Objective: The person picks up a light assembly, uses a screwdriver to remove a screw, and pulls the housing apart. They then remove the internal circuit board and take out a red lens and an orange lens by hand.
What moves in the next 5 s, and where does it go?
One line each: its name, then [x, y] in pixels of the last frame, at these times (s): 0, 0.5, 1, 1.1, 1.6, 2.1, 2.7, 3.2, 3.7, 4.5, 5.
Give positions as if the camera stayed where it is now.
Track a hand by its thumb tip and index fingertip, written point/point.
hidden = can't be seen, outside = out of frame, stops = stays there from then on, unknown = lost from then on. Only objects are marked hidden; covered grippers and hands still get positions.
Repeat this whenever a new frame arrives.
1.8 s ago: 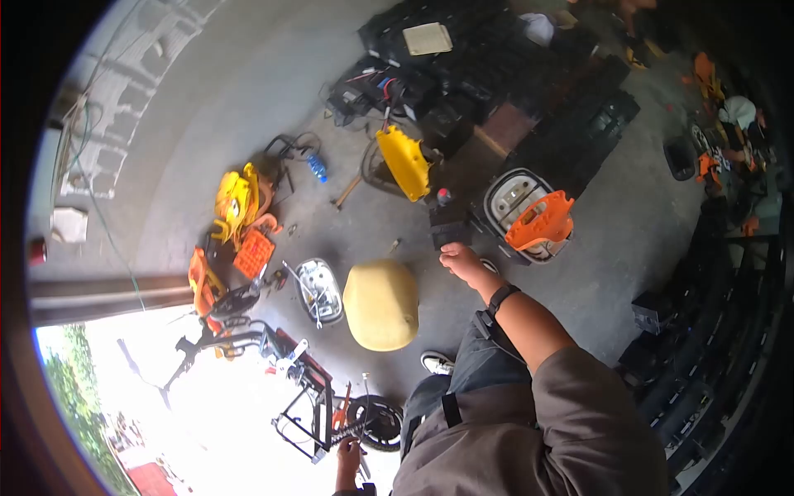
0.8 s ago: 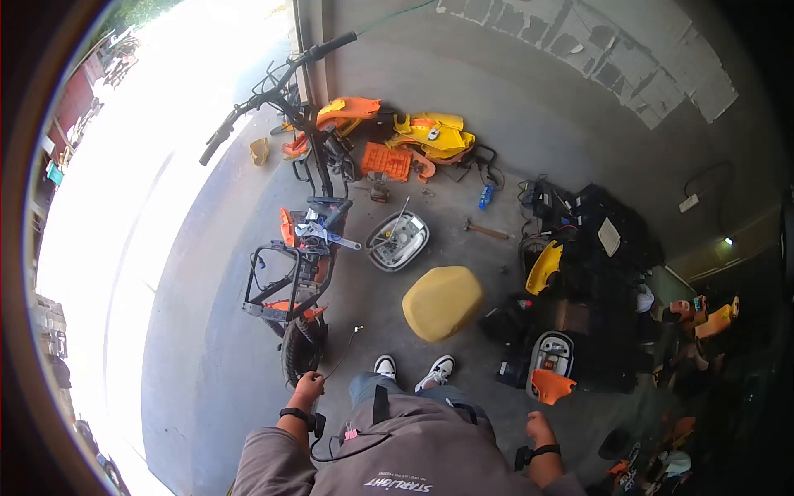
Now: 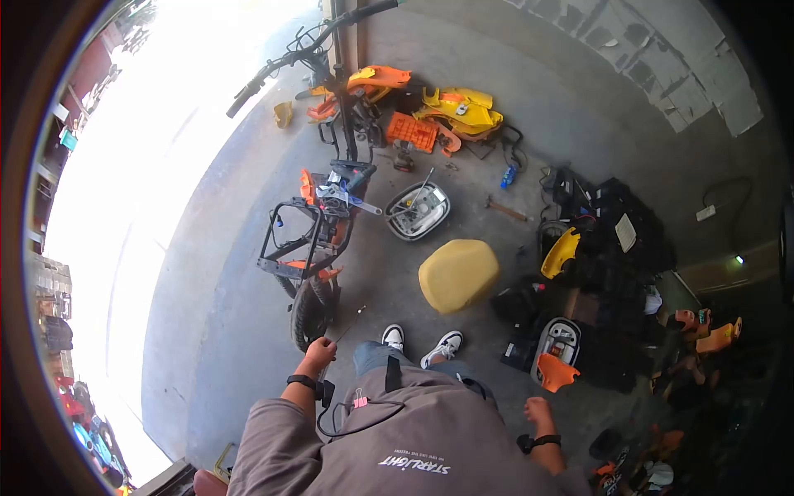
oblong black light assembly: hidden [408, 323] [491, 355] [499, 364] [617, 378] [631, 395] [656, 425] [629, 420] [519, 395] [345, 302] [341, 266]
left hand: [335, 344]/[333, 346] [394, 276]/[404, 285] [489, 363]/[485, 304] [500, 375]/[497, 321] [612, 398]/[599, 345] [632, 412]/[607, 420] [640, 456]/[635, 450] [625, 447]/[617, 442] [523, 410]/[510, 412] [346, 309]/[341, 319] [334, 270]/[343, 285]
right hand: [528, 401]/[526, 402] [495, 352]/[497, 336] [504, 392]/[506, 353] [517, 398]/[513, 365] [617, 406]/[622, 382] [633, 415]/[630, 400] [655, 440]/[643, 435] [630, 430]/[616, 431] [528, 410]/[517, 399] [446, 336]/[448, 338] [437, 261]/[452, 279]

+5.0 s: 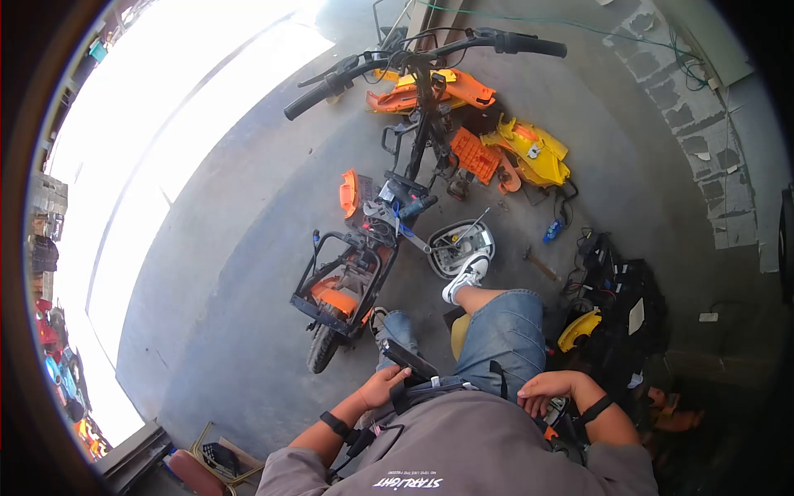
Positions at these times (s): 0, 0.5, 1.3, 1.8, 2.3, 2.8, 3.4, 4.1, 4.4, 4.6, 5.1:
oblong black light assembly: [411, 360] [449, 299] [522, 215] [493, 179] [447, 228] [468, 212] [462, 234] [459, 240] [452, 223] [457, 218] [462, 207]
blue-handled scissors: [397, 223] [397, 223] [397, 223] [397, 223] [397, 223] [397, 223] [397, 223] [419, 217] [489, 219] [480, 224] [486, 205]
left hand: [406, 368]/[408, 377] [455, 306]/[451, 320] [523, 217]/[525, 228] [491, 183]/[493, 187] [450, 230]/[453, 227] [474, 216]/[477, 221] [467, 248]/[466, 247] [463, 262]/[462, 262] [457, 226]/[456, 233] [459, 219]/[465, 224] [468, 208]/[471, 216]
right hand: [518, 395]/[522, 407] [553, 307]/[558, 315] [523, 226]/[519, 213] [524, 235]/[520, 235] [512, 247]/[509, 245] [495, 253]/[495, 251] [419, 224]/[415, 219] [437, 212]/[441, 218] [510, 210]/[512, 221] [501, 220]/[501, 231] [494, 214]/[492, 203]

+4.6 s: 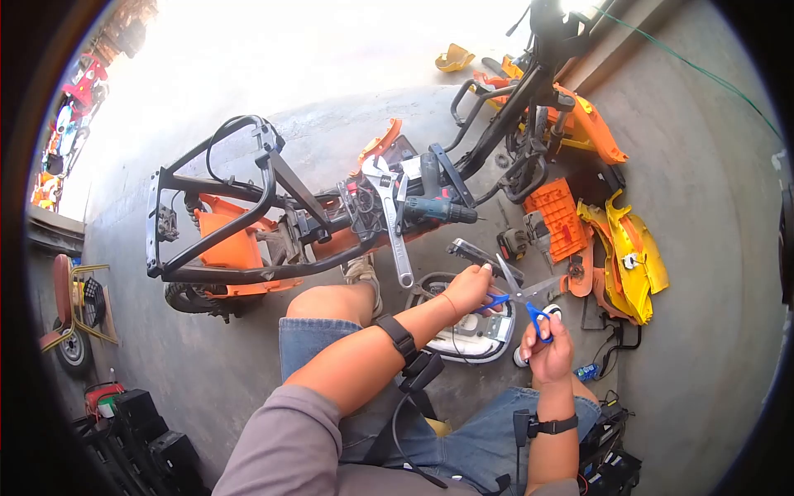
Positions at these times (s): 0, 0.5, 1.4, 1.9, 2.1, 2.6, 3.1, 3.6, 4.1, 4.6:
oblong black light assembly: [486, 262] [509, 251] [530, 241] hidden hidden hidden hidden hidden hidden hidden
blue-handled scissors: [519, 298] [551, 273] [573, 312] [457, 239] [437, 215] [371, 215] [348, 226] stops
silver adjustable wrench: [392, 222] [392, 222] [392, 222] [392, 222] [392, 222] [392, 222] [392, 222] [394, 215] [394, 212] [369, 212]
left hand: [489, 264]/[493, 283] [516, 259]/[512, 276] [538, 263]/[525, 260] [452, 358]/[461, 352] [438, 347]/[443, 336] [463, 352]/[470, 339] [454, 350]/[462, 338] [439, 366]/[446, 357] [422, 376]/[424, 373] [432, 374]/[437, 368]
right hand: [560, 317]/[547, 335] [558, 295]/[563, 276] [587, 291]/[579, 285] [443, 216]/[437, 217] [432, 196]/[433, 189] [351, 211]/[351, 203] [379, 208]/[375, 201] [388, 270]/[399, 263] [402, 262]/[408, 261] [385, 263]/[389, 249]

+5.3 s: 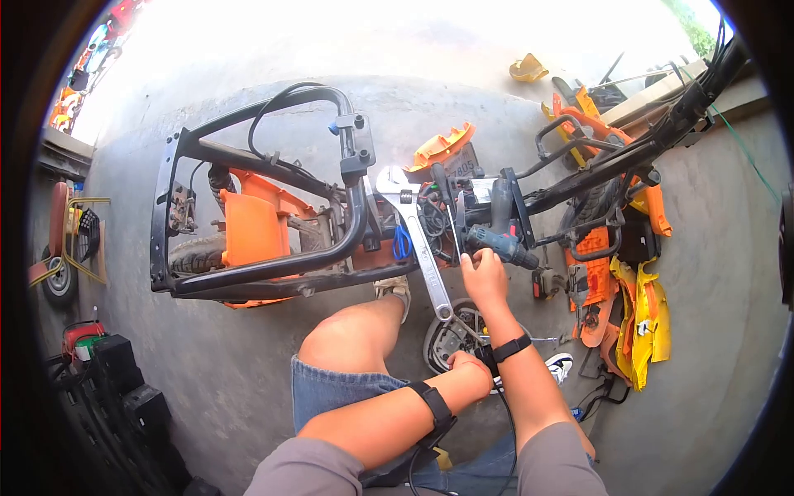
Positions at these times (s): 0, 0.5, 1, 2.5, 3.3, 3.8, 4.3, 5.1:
oblong black light assembly: hidden [502, 367] [552, 355] [592, 353] [587, 346] [590, 358] [586, 359] [583, 353]
long black-handled screwdriver: [450, 218] [529, 209] [641, 398] [675, 428] [669, 429] [679, 407] [676, 407] [670, 403]
left hand: [472, 398]/[470, 384] [467, 392]/[470, 386] [551, 365]/[537, 362] [588, 375]/[588, 364] [583, 367]/[582, 355] [585, 377]/[586, 366] [581, 376]/[583, 367] [580, 370]/[577, 361]
right hand: [465, 254]/[473, 260] [526, 302]/[511, 308] [647, 379]/[641, 368] [661, 447]/[649, 437] [658, 446]/[645, 437] [681, 401]/[665, 408] [679, 395]/[666, 403] [675, 392]/[660, 398]

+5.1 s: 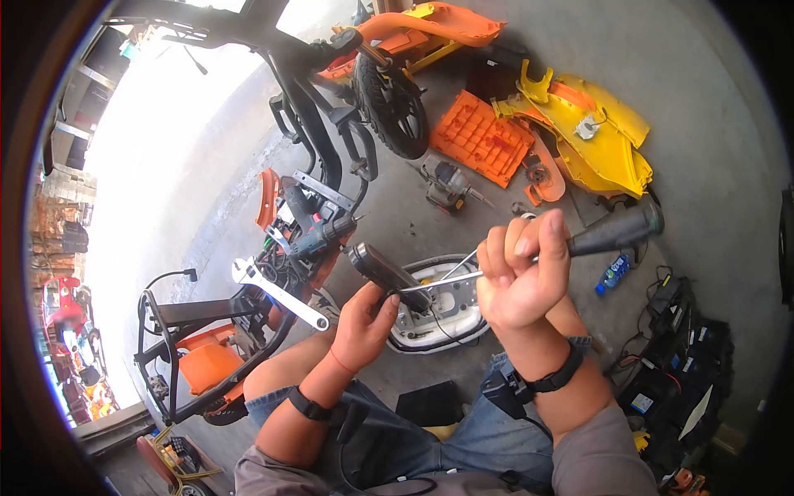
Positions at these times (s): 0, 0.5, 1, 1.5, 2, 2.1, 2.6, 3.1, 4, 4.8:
oblong black light assembly: [390, 277] [362, 279] [303, 288] [253, 323] [283, 314] [292, 318] [329, 334] [276, 325] [314, 347] [293, 350]
long black-handled screwdriver: [536, 258] [528, 299] outside hidden [151, 405] [170, 417] [311, 377] outside [472, 409] [406, 454]
left hand: [398, 299]/[399, 287] [370, 302]/[375, 283] [322, 333]/[323, 288] [273, 359]/[268, 329] [293, 347]/[304, 331] [298, 350]/[310, 336] [339, 365]/[341, 366] [281, 357]/[295, 327] [330, 399]/[334, 361] [349, 419]/[321, 351]
right hand: [560, 214]/[533, 251] [586, 255]/[550, 291] outside unknown

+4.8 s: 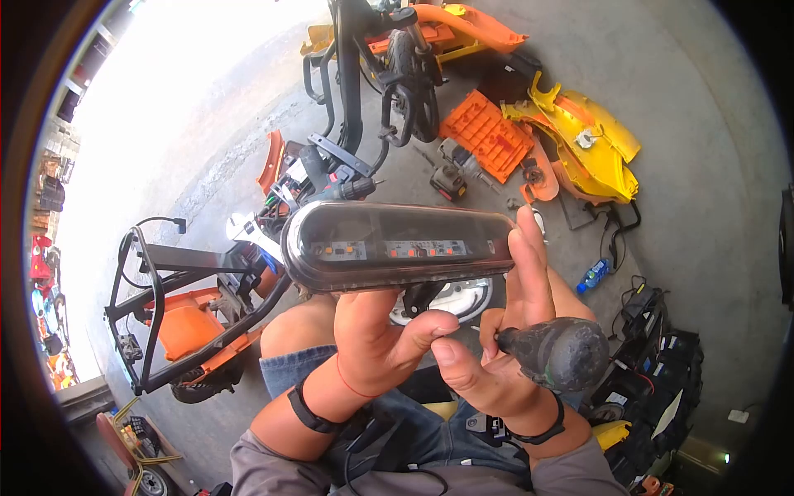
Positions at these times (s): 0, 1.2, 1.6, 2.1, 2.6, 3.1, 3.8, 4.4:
oblong black light assembly: [399, 247] [395, 254] [393, 254] [393, 258] [387, 263] [390, 244] [454, 218] [484, 217]
long black-handled screwdriver: [536, 347] [531, 307] [524, 291] [523, 287] [524, 291] [519, 261] [483, 238] [518, 235]
left hand: [464, 325]/[429, 251] [455, 305]/[433, 250] [455, 303]/[433, 249] [452, 298]/[435, 250] [452, 301]/[433, 259] [437, 286]/[426, 245] [438, 222]/[446, 214] [461, 216]/[467, 223]
right hand: [436, 339]/[515, 234] [440, 328]/[505, 227] [455, 331]/[502, 221] [451, 326]/[498, 221] [447, 329]/[493, 221] [449, 311]/[485, 214] [470, 256]/[477, 229] [487, 252]/[484, 234]

